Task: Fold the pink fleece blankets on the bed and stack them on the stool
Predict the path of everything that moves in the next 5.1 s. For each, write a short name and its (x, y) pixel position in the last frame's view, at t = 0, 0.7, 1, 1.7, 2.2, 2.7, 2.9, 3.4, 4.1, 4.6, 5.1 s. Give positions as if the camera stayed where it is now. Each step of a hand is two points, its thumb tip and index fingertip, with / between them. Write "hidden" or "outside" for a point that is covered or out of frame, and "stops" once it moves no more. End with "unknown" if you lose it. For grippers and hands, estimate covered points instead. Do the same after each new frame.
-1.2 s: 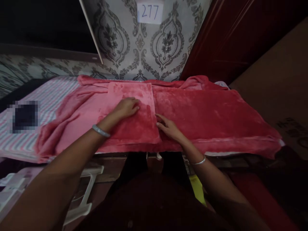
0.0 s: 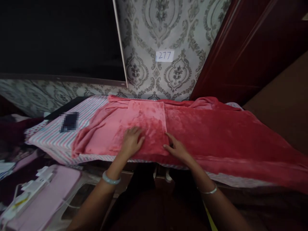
pink fleece blanket: (185, 132) (187, 131) (185, 131) (184, 132) (182, 131) (183, 131) (183, 131) (182, 132) (179, 133) (178, 134) (183, 135)
left hand: (141, 137)/(142, 130) (115, 141)/(113, 145) (114, 141)/(112, 144) (137, 118)/(134, 112) (138, 121)/(136, 115) (138, 121)/(137, 115) (138, 121)/(136, 115) (135, 109)/(135, 110) (138, 110)/(137, 105) stops
right hand: (164, 146)/(164, 133) (166, 142)/(164, 132) (151, 125)/(156, 114) (151, 130)/(155, 121) (144, 119)/(143, 112) (144, 120)/(148, 114) (152, 120)/(157, 114) (153, 121)/(158, 115) (141, 107)/(142, 102) (149, 109)/(153, 105) (155, 110)/(160, 106)

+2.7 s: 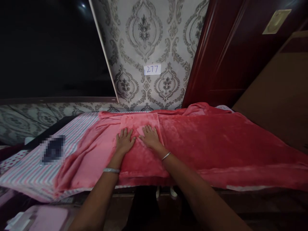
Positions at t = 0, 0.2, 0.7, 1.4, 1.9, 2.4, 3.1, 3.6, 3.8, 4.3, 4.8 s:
left hand: (134, 137)/(131, 130) (134, 137)/(131, 130) (130, 124)/(129, 125) (133, 124)/(131, 119) (134, 124)/(132, 119) (134, 124)/(132, 119) (128, 134)/(129, 129) (130, 139)/(130, 132) (130, 139)/(130, 132) (129, 158)/(127, 146) (130, 160)/(127, 148)
right hand: (140, 136)/(143, 128) (148, 134)/(153, 127) (149, 135)/(154, 127) (135, 122)/(136, 116) (143, 122)/(148, 117) (150, 122)/(155, 117) (135, 135)/(135, 129) (149, 140)/(151, 131) (156, 141)/(157, 132) (136, 155)/(139, 143) (152, 160)/(154, 147)

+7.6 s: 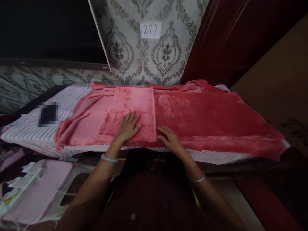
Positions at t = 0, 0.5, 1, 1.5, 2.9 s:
left hand: (141, 125)/(139, 116) (141, 127)/(143, 120) (146, 135)/(151, 131) (134, 130)/(137, 123) (116, 134)/(110, 125)
right hand: (158, 136)/(155, 128) (157, 139)/(154, 130) (158, 139)/(154, 130) (153, 135)/(150, 127) (138, 133)/(141, 120)

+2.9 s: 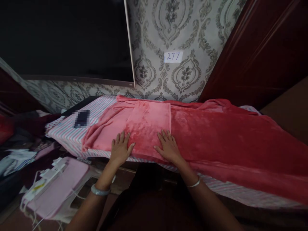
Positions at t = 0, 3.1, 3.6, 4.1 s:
pink fleece blanket: (191, 133) (176, 128) (180, 129) (175, 129)
left hand: (133, 143)/(128, 133) (166, 129)/(167, 123) (167, 130)/(168, 124) (168, 131)/(169, 125)
right hand: (153, 146)/(157, 133) outside (235, 122)/(236, 126) (215, 144)/(210, 143)

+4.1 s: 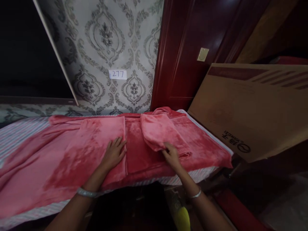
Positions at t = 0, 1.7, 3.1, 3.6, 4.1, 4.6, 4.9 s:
left hand: (125, 149)/(126, 141) (146, 115)/(142, 116) unknown
right hand: (162, 149)/(159, 149) (160, 163)/(152, 156) (146, 170)/(142, 158) (146, 155)/(148, 143) (149, 131)/(150, 123) (157, 130)/(159, 125) (162, 130)/(165, 125)

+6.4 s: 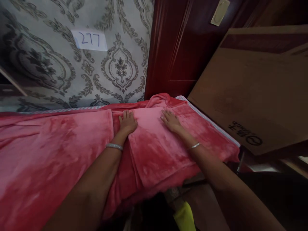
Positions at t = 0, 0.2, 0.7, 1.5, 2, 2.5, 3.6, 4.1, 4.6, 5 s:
pink fleece blanket: (119, 149) (119, 150) (116, 148) (118, 149) (118, 149) (117, 149) (117, 152) (119, 155) (120, 153) (121, 153)
left hand: (135, 119)/(131, 112) (135, 118)/(131, 111) (142, 149)/(140, 136) (141, 161)/(148, 150) (138, 177)/(148, 173) (155, 164)/(153, 146) (147, 168)/(151, 159) (142, 141)/(141, 131) (139, 122)/(132, 113) (139, 122)/(132, 114)
right hand: (160, 117)/(161, 111) (150, 140)/(147, 130) (145, 149)/(141, 137) (180, 136)/(179, 130) (175, 141)/(175, 133) (155, 154)/(152, 142) (161, 153)/(158, 140) (137, 176)/(133, 158) (136, 179)/(131, 162) (137, 177)/(132, 162)

